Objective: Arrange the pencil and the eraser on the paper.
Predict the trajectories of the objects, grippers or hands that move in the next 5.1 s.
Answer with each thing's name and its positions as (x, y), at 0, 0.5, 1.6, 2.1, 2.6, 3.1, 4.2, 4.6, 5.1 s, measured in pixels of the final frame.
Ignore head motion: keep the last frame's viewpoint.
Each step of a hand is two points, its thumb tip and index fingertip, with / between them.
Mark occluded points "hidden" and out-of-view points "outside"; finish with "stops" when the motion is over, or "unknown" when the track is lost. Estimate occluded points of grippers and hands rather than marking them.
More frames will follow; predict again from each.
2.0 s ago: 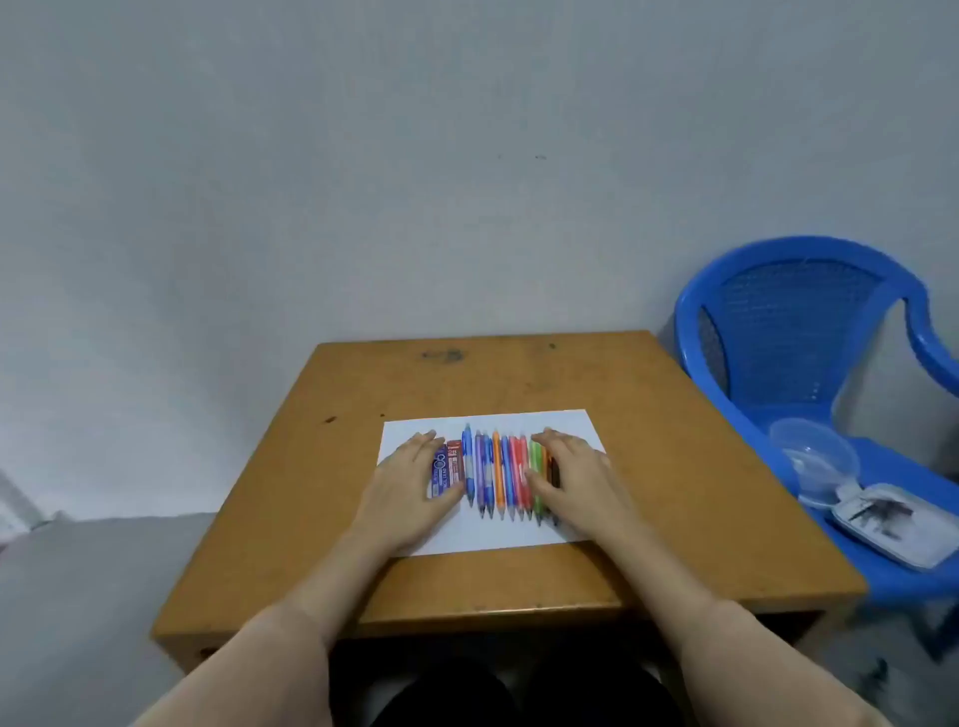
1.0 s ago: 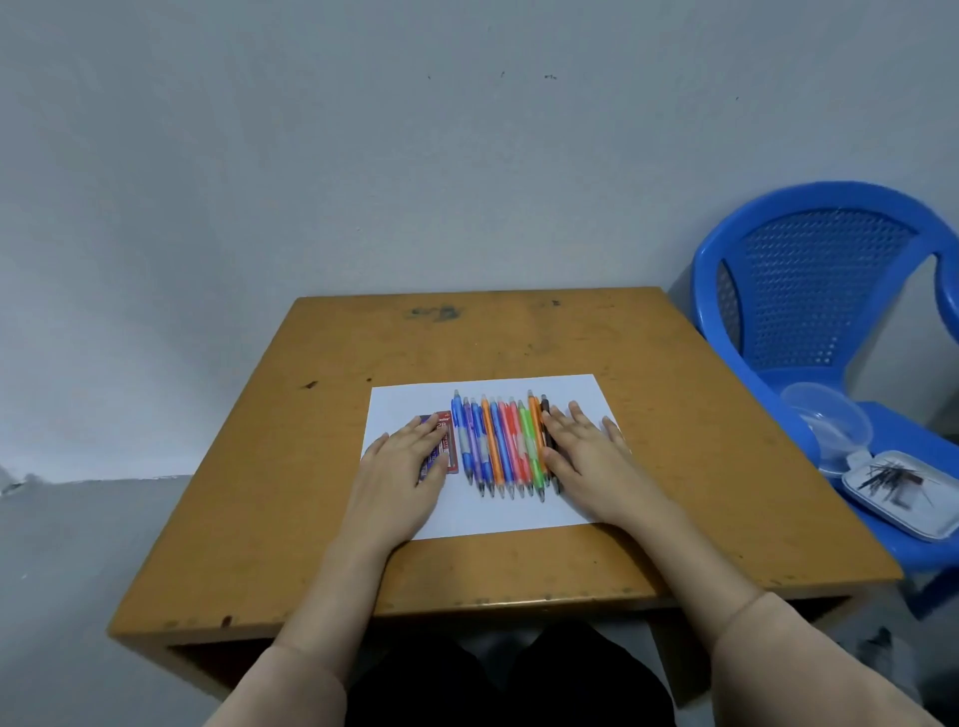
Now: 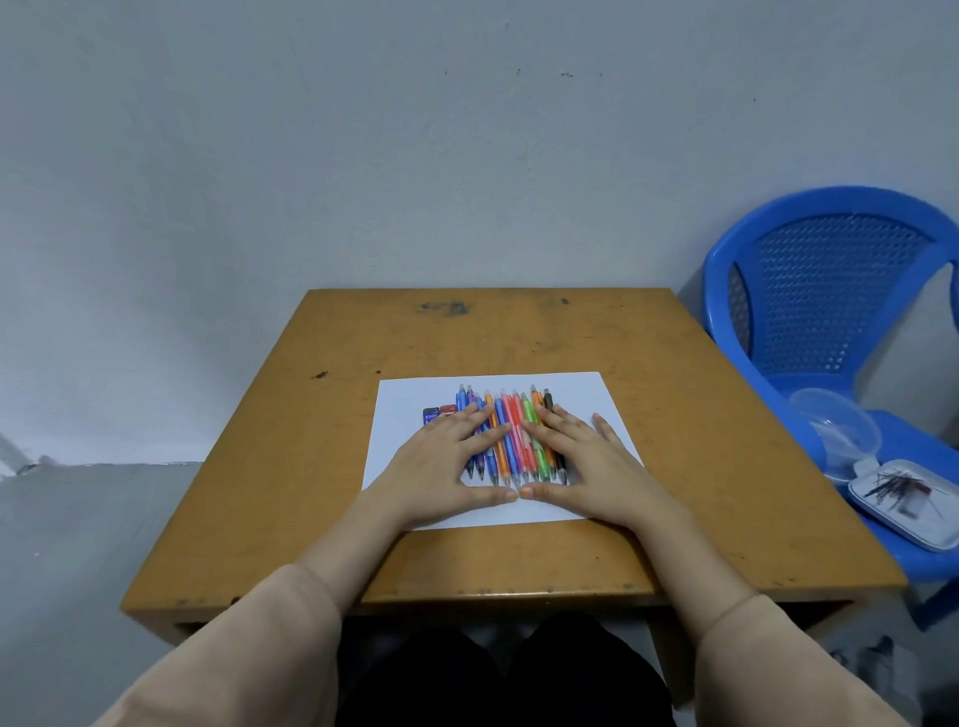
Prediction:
black mechanical pencil: (556, 435) (556, 435) (556, 435) (555, 435) (554, 435) (519, 439) (474, 435) (479, 418) (479, 418)
blue pencil lead case: (430, 420) (430, 420) (444, 423) (555, 427) (569, 437) (539, 439) (489, 437) (492, 425) (492, 425)
red pencil lead case: (450, 415) (450, 415) (473, 421) (571, 427) (588, 432) (563, 435) (506, 437) (505, 412) (505, 412)
bunch of colored mechanical pencils: (506, 438) (506, 438) (506, 438) (506, 438) (513, 435) (480, 439) (436, 440) (428, 434) (434, 414)
white sheet of paper: (498, 448) (498, 448) (498, 448) (498, 448) (498, 448) (498, 448) (498, 448) (501, 446) (502, 425)
left hand: (515, 488)/(510, 415) (472, 449)/(454, 395) (456, 453)/(451, 386) (562, 457)/(557, 392) (579, 461)/(572, 403) (539, 458)/(541, 410) (490, 446)/(491, 402) (480, 479)/(433, 400) (483, 455)/(452, 389)
right hand: (518, 487)/(521, 414) (528, 436)/(526, 391) (472, 449)/(467, 396) (567, 463)/(560, 408) (580, 465)/(572, 414) (559, 467)/(548, 416) (500, 466)/(495, 411) (539, 423)/(521, 396) (538, 402)/(522, 383)

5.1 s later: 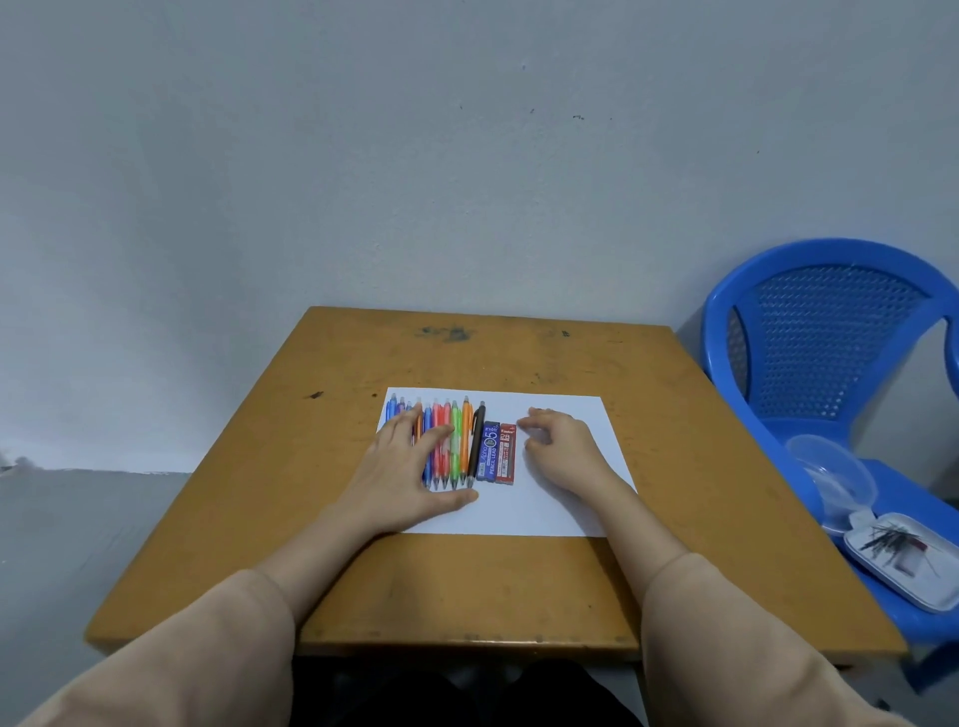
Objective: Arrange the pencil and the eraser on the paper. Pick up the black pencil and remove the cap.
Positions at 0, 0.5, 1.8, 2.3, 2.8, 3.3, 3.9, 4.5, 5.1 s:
black mechanical pencil: (477, 442) (477, 442) (477, 442) (477, 443) (477, 444) (477, 446) (474, 443) (475, 381) (463, 374)
bunch of colored mechanical pencils: (429, 442) (430, 439) (417, 436) (406, 433) (408, 427) (423, 423) stops
white sheet of paper: (498, 457) (498, 456) (482, 444) stops
small pencil cap: hidden hidden hidden hidden hidden (486, 400) (485, 389) (517, 347) (508, 352)
left hand: (477, 489)/(448, 418) (432, 386)/(432, 376) (397, 408)/(406, 382) (395, 409)/(403, 391) (378, 374)/(366, 350) (383, 382)/(369, 355) (384, 381)/(370, 357) (481, 387)/(469, 359) (455, 386)/(454, 368)
right hand: (535, 435)/(519, 415) (498, 431)/(495, 414) (475, 417)/(478, 384) (413, 438)/(400, 409) (417, 434)/(406, 413) (481, 416)/(491, 391) (470, 417)/(488, 390) (503, 359)/(514, 342) (507, 358)/(503, 346)

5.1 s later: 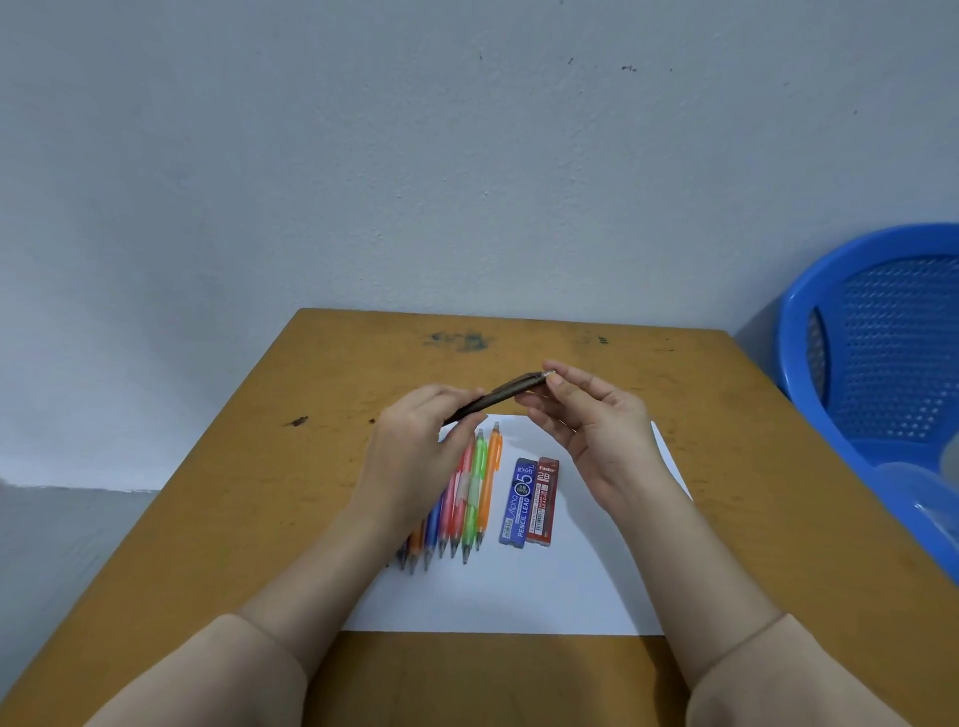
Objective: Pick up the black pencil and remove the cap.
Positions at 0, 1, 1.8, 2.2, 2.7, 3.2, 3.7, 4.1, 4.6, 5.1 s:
black mechanical pencil: (487, 402) (449, 391) (455, 396) (465, 404) (473, 408) (468, 403) (471, 406) (473, 406) (477, 398) (535, 391)
small pencil cap: (550, 375) (539, 418) (529, 439) stops
tiny white pencil eraser: hidden (509, 365) (515, 371) (527, 383) (539, 392) (549, 421) (538, 439) stops
left hand: (476, 417)/(474, 392) (440, 398)/(440, 373) (450, 405)/(448, 377) (460, 410)/(459, 385) (468, 416)/(471, 393) (462, 412)/(464, 387) (464, 414)/(468, 390) (467, 416)/(469, 389) (475, 412)/(474, 385) (492, 409)/(481, 398)
right hand: (546, 380)/(540, 365) (540, 409)/(537, 409) (527, 430)/(533, 424) (539, 390)/(536, 378) (541, 388)/(538, 382) (556, 415)/(548, 421) (547, 427)/(540, 432) (558, 417)/(546, 416) (522, 380)/(537, 356) (569, 364)/(589, 350)

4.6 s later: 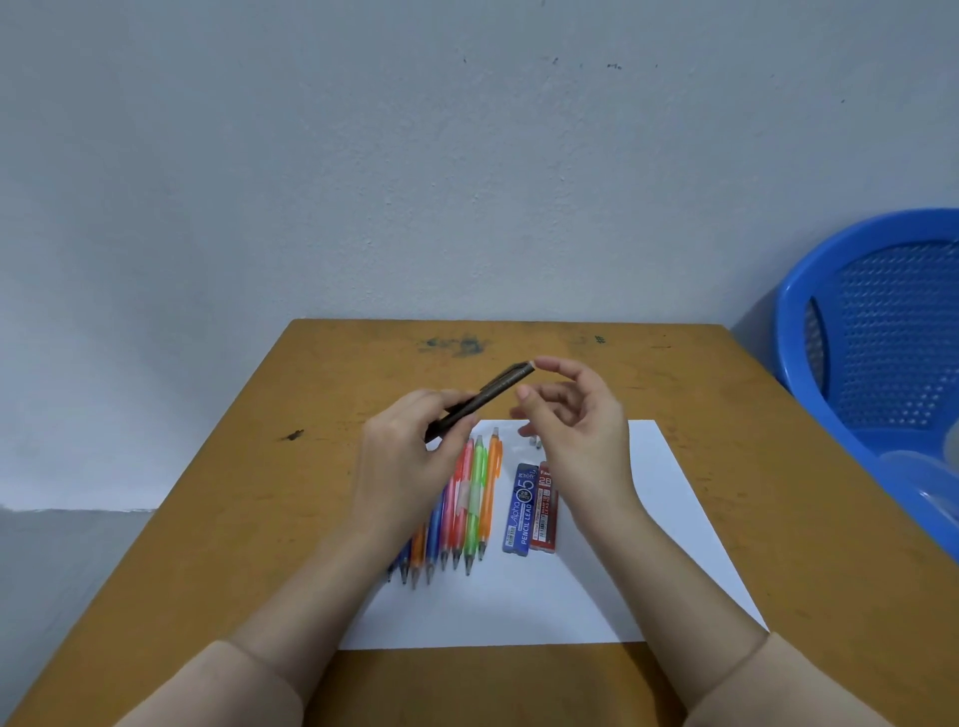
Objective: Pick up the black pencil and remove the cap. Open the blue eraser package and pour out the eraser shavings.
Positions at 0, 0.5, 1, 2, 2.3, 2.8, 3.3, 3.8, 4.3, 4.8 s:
black mechanical pencil: (474, 405) (531, 396) (583, 469) (563, 482) stops
blue pencil lead case: (520, 508) (520, 508) (520, 508) (520, 508) (520, 508) (518, 508) (511, 491) (502, 420) (490, 426) (480, 426)
left hand: (472, 419)/(470, 391) (490, 415)/(478, 404) (379, 393)/(367, 382) (372, 407)/(346, 382) (372, 408)/(346, 382) (371, 408)/(347, 382) (380, 407)/(357, 381) (482, 407)/(483, 363) (487, 431)/(495, 379) (484, 426)/(505, 397)
right hand: (519, 384)/(533, 359) (566, 365)/(585, 351) (570, 412)/(569, 401) (546, 423)/(546, 411) (573, 416)/(556, 405) (506, 524)/(499, 462) (500, 533)/(491, 452) (488, 468)/(497, 382) (489, 457)/(495, 384) (530, 406)/(520, 380)

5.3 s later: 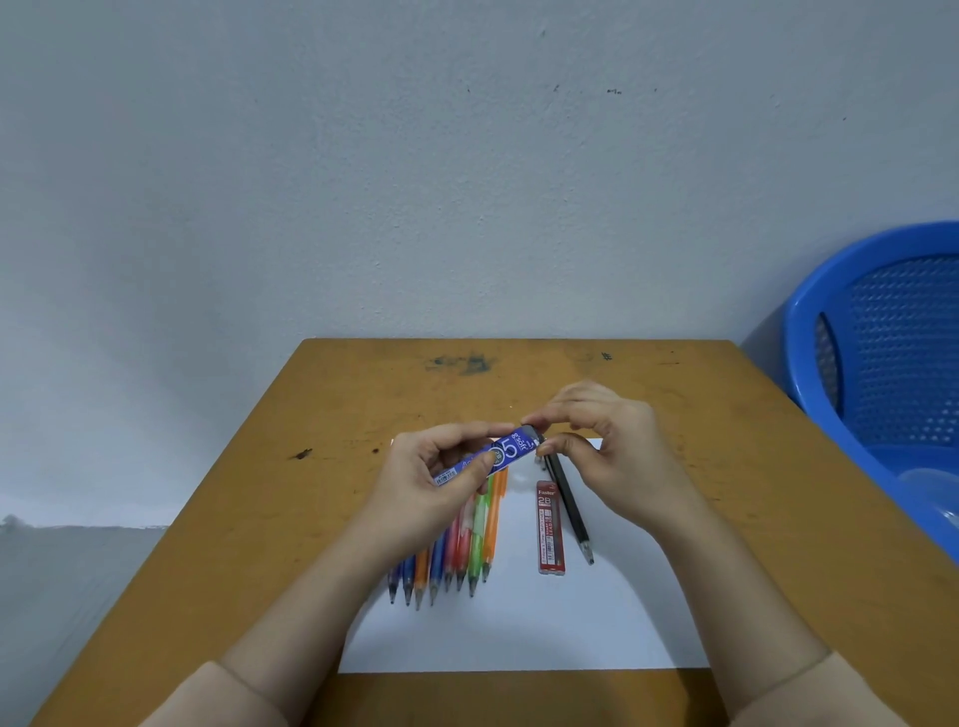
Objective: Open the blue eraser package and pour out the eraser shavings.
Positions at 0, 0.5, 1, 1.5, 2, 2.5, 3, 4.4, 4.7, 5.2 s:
blue pencil lead case: (490, 456) (493, 453) (546, 395) (535, 416) (521, 425) (520, 428) (523, 423) (553, 401) (562, 393) (577, 386)
thin pencil lead: hidden hidden hidden hidden hidden (472, 456) (470, 455) (453, 415) (446, 409) (444, 408)
left hand: (496, 455)/(515, 429) (500, 454)/(518, 427) (493, 443)/(497, 414) (443, 405)/(493, 417) (430, 398)/(489, 417) (435, 401)/(489, 424) (434, 400)/(489, 419) (458, 424)/(466, 414) (449, 416)/(456, 410) (446, 415)/(453, 411)
right hand: (540, 433)/(523, 416) (542, 439)/(526, 420) (563, 386)/(565, 364) (561, 425)/(517, 373) (560, 425)/(513, 388) (563, 423)/(510, 391) (562, 437)/(508, 404) (574, 409)/(538, 378) (589, 409)/(549, 371) (575, 399)/(570, 353)

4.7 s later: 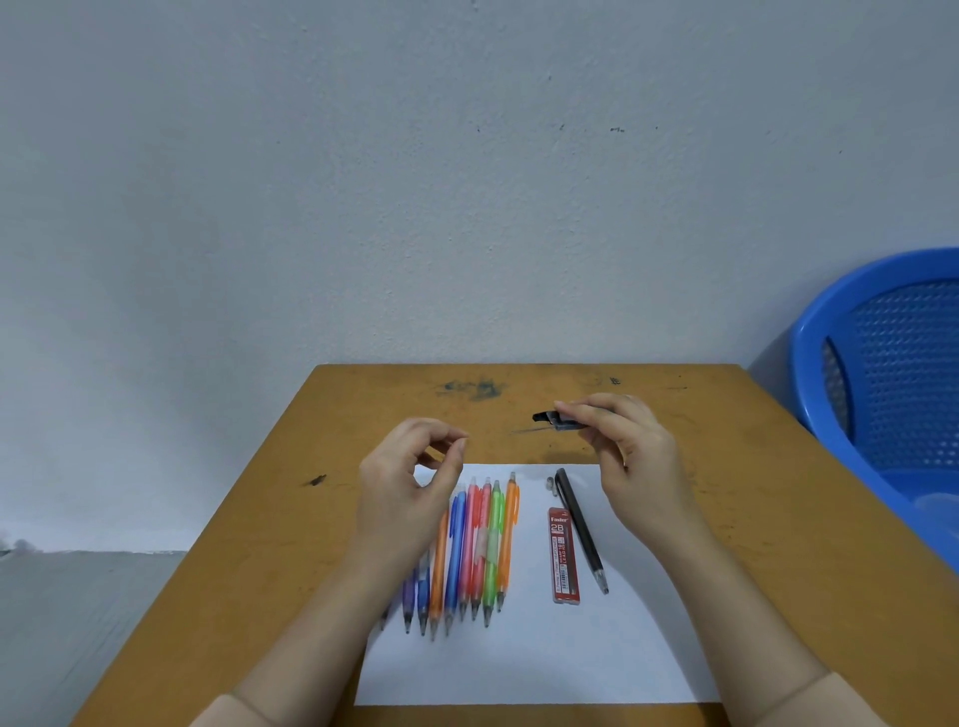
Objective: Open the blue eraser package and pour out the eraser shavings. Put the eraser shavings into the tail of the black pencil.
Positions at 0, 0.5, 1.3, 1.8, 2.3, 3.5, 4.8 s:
black mechanical pencil: (581, 528) (581, 528) (581, 528) (581, 528) (581, 528) (581, 528) (601, 471)
blue pencil lead case: (572, 420) (588, 412) (575, 438) (566, 462) (537, 537) (533, 551) (533, 551)
right hand: (599, 435)/(560, 398) (586, 426)/(581, 382) (563, 438)/(570, 384) (561, 439)/(562, 412) (530, 513)/(519, 480) (571, 479)/(564, 465) (576, 455)/(568, 434)

